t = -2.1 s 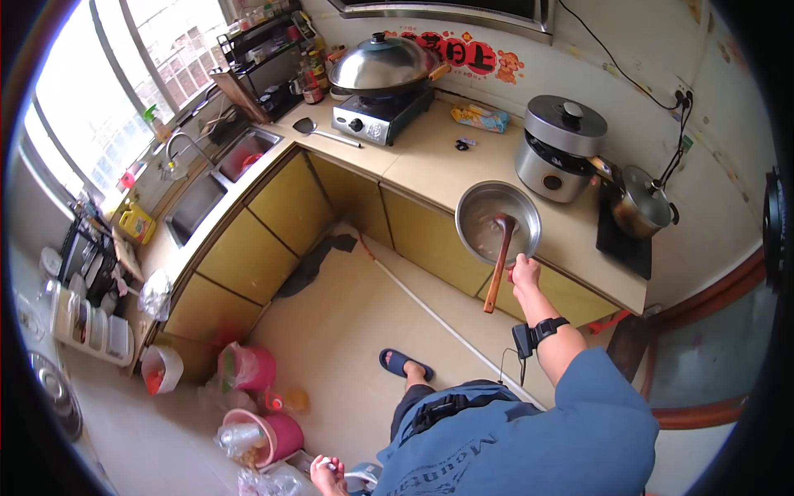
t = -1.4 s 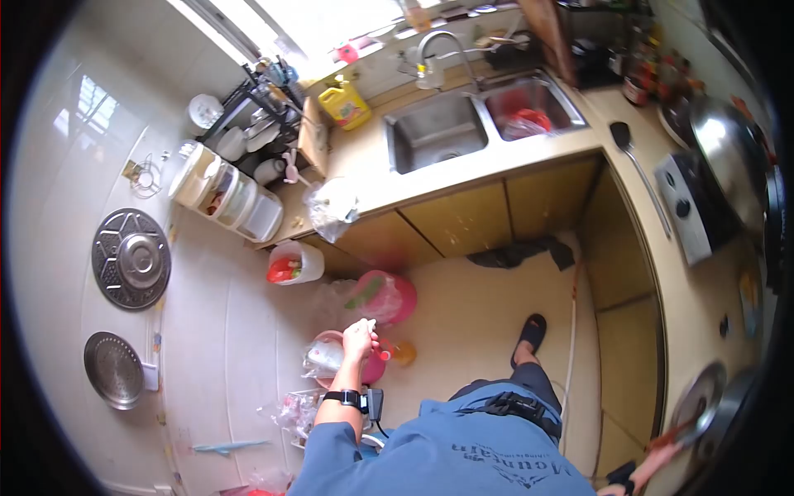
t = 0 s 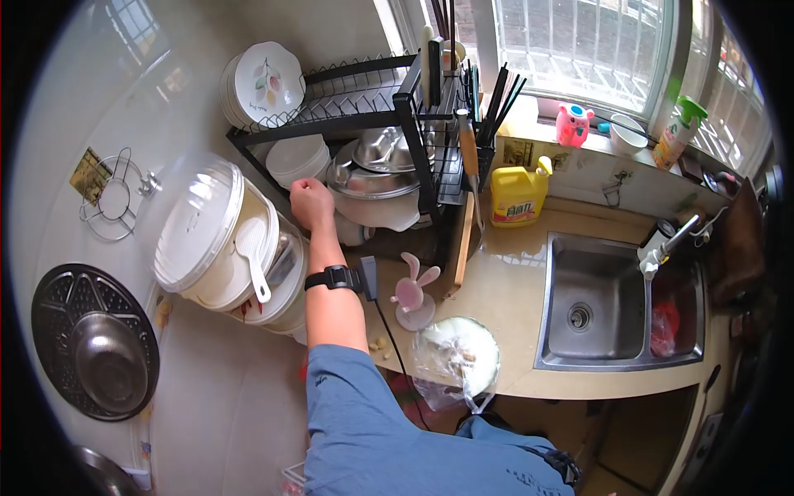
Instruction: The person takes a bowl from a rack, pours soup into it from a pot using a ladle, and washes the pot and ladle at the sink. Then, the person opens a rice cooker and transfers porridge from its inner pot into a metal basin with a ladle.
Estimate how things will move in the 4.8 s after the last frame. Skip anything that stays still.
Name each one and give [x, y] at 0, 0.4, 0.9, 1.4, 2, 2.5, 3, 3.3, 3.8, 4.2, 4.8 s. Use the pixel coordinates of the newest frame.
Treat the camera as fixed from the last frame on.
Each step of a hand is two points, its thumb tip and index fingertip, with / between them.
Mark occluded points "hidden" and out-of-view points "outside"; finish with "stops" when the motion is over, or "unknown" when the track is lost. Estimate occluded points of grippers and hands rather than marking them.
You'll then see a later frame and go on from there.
white bowl: [295, 156] [300, 155] [306, 155] [290, 152] [353, 244] [325, 350] [627, 322] hidden hidden [692, 439] [631, 320]
crumpled white tissue: hidden hidden hidden hidden hidden hidden [489, 394] [553, 447] [607, 484] [632, 419] hidden

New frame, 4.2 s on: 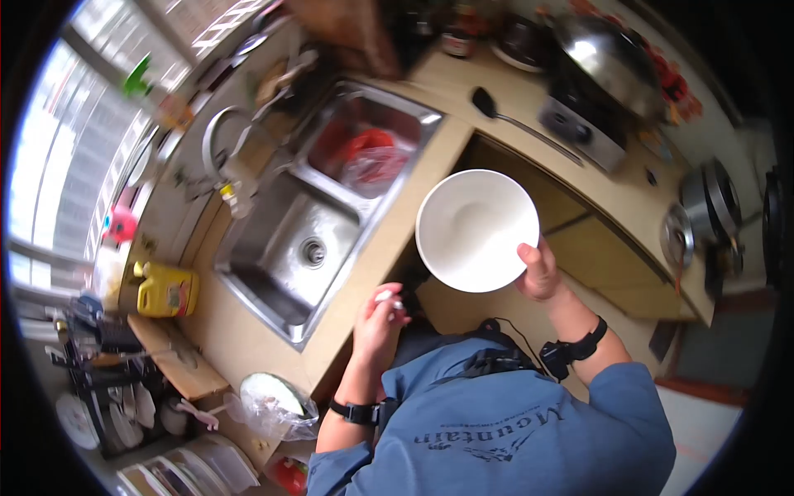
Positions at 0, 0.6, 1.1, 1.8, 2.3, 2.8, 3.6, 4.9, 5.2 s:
white bowl: [478, 231] [269, 244] [263, 237] [272, 228] [273, 211] [264, 217] [271, 221] [550, 138] [652, 210]
crumpled white tissue: [387, 299] hidden hidden hidden hidden hidden hidden [324, 265] [417, 255]
metal faucet lever: hidden [268, 134] [281, 132] [290, 131] [290, 131] [289, 131] [280, 134] hidden hidden
left hand: [390, 296]/[398, 287] [267, 271]/[288, 260] [265, 261]/[282, 262] [270, 254]/[282, 250] [271, 240]/[280, 235] [271, 246]/[278, 242] [267, 254]/[282, 246] [328, 269]/[319, 267] [397, 263]/[393, 262]
right hand: [517, 247]/[501, 213] [308, 200]/[311, 186] [310, 141]/[297, 128] [377, 136]/[370, 112] [351, 147]/[352, 128] [297, 127]/[305, 128] [291, 193]/[299, 205] [531, 177]/[562, 152] [644, 224]/[642, 225]

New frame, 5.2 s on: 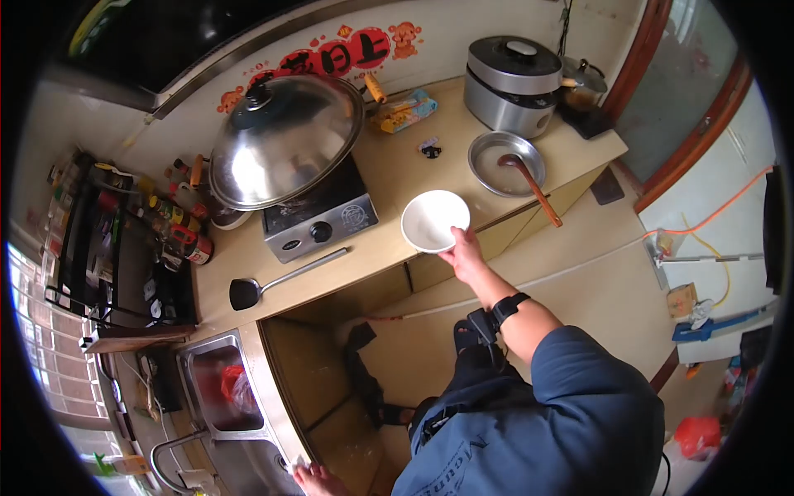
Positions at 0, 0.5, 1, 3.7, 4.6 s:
white bowl: [435, 221] [452, 187] [452, 186] [335, 350] [446, 219]
crumpled white tissue: [299, 464] [360, 369] hidden [548, 161] [548, 161]
left hand: [307, 461]/[307, 460] [350, 390]/[348, 386] [495, 289]/[500, 292] [335, 375]/[303, 381] [407, 258]/[404, 253]
right hand: [449, 228]/[454, 222] [467, 200]/[468, 205] [509, 294]/[501, 280] [570, 234]/[575, 219] [565, 208]/[557, 208]

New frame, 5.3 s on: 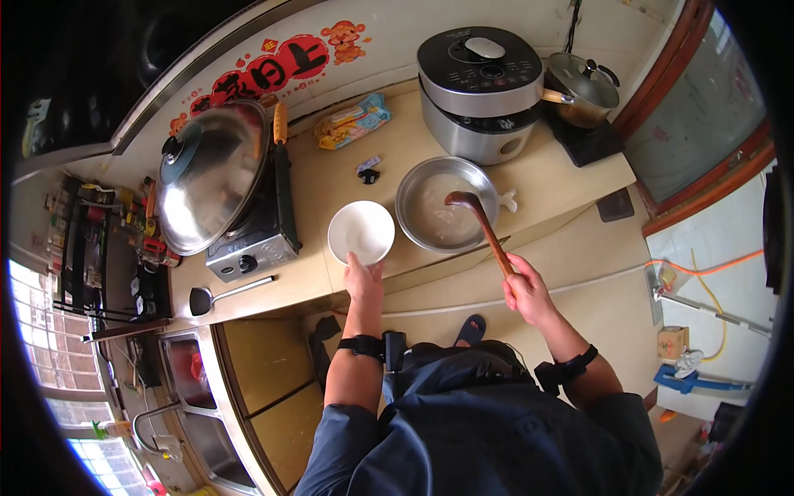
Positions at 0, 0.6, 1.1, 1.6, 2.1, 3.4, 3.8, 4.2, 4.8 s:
stainless steel basin: [447, 203] [446, 205] [422, 194] [314, 221] [301, 232] [300, 226] [309, 219] [315, 215] [312, 211]
wooden ladle: [488, 231] [501, 231] [512, 202] [431, 219] hidden [425, 232] [428, 232] [366, 220] [348, 258]
left hand: [350, 253]/[355, 250] [430, 238]/[440, 253] [396, 237]/[404, 252] [296, 266]/[308, 277] [282, 274]/[295, 287] [282, 266]/[285, 276] [288, 259]/[287, 263] [292, 257]/[286, 254] [289, 257]/[286, 254]
right hand: [510, 278]/[504, 257] [525, 285]/[520, 262] [538, 273]/[532, 242] [472, 282]/[461, 254] unknown

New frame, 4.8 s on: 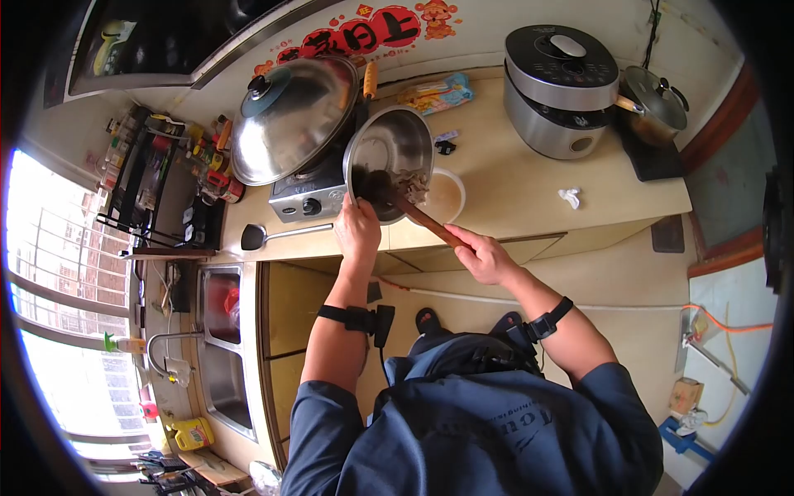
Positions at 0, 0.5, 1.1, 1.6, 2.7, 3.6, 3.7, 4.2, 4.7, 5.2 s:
stainless steel basin: [390, 164] [393, 163] [401, 165] [401, 158] [370, 156] [372, 174] [383, 171] [526, 179] [549, 198] [491, 171]
wooden ladle: [416, 213] [428, 204] [448, 205] [453, 193] [463, 210] [452, 207] [456, 209] [433, 198] [450, 205] [542, 213]
left hand: [360, 200]/[357, 198] [364, 200]/[353, 192] [370, 198]/[357, 188] [370, 193]/[355, 182] [342, 200]/[346, 207] [353, 226]/[364, 238] [363, 223]/[372, 235] [495, 215]/[503, 229] [520, 235]/[525, 248] [468, 222]/[476, 238]
right hand: [461, 247]/[451, 224] [471, 241]/[462, 219] [482, 243]/[475, 222] [495, 233]/[486, 210] [509, 251]/[500, 227] [493, 233]/[491, 216] [497, 230]/[497, 212] [551, 241]/[553, 228] [517, 239]/[510, 239] [579, 234]/[572, 226]

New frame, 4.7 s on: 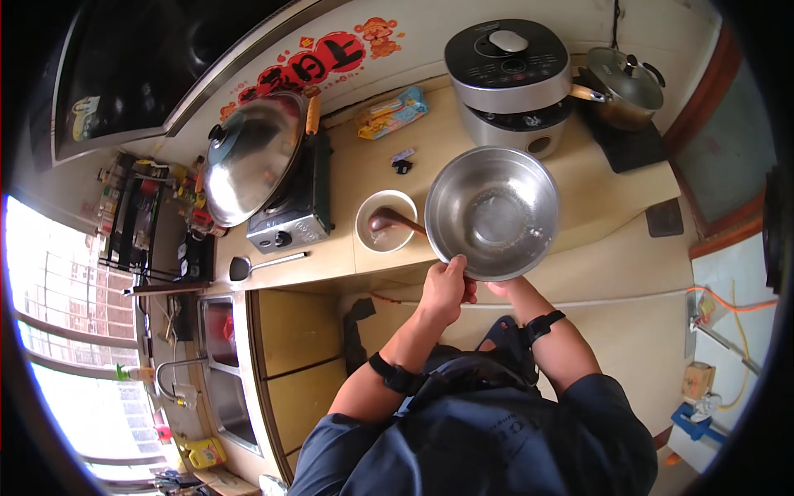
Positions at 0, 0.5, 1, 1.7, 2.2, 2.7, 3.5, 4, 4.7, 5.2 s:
stainless steel basin: [493, 213] [423, 196] [469, 212] [464, 199] stops
wooden ladle: [409, 224] [505, 223] [532, 226] [493, 220] stops
white bowl: [386, 221] [386, 221] [386, 221] [377, 222] [364, 231] [329, 274] [295, 393] [356, 492] [507, 480] [611, 397]
left hand: [462, 257]/[470, 268] [403, 250]/[412, 265] [453, 246]/[463, 257] [373, 243]/[375, 229] [362, 249]/[365, 234] [308, 295]/[310, 277] [308, 417]/[300, 403] outside/[364, 489] [514, 495]/[495, 476] [598, 425]/[578, 404]
right hand: [473, 255]/[467, 255] [540, 244]/[533, 236] [588, 264]/[583, 251] [538, 283]/[550, 252] [475, 307]/[483, 276] [367, 247]/[357, 253] [302, 345]/[305, 358] [351, 452]/[356, 455] [527, 420]/[505, 411] [629, 345]/[599, 343]

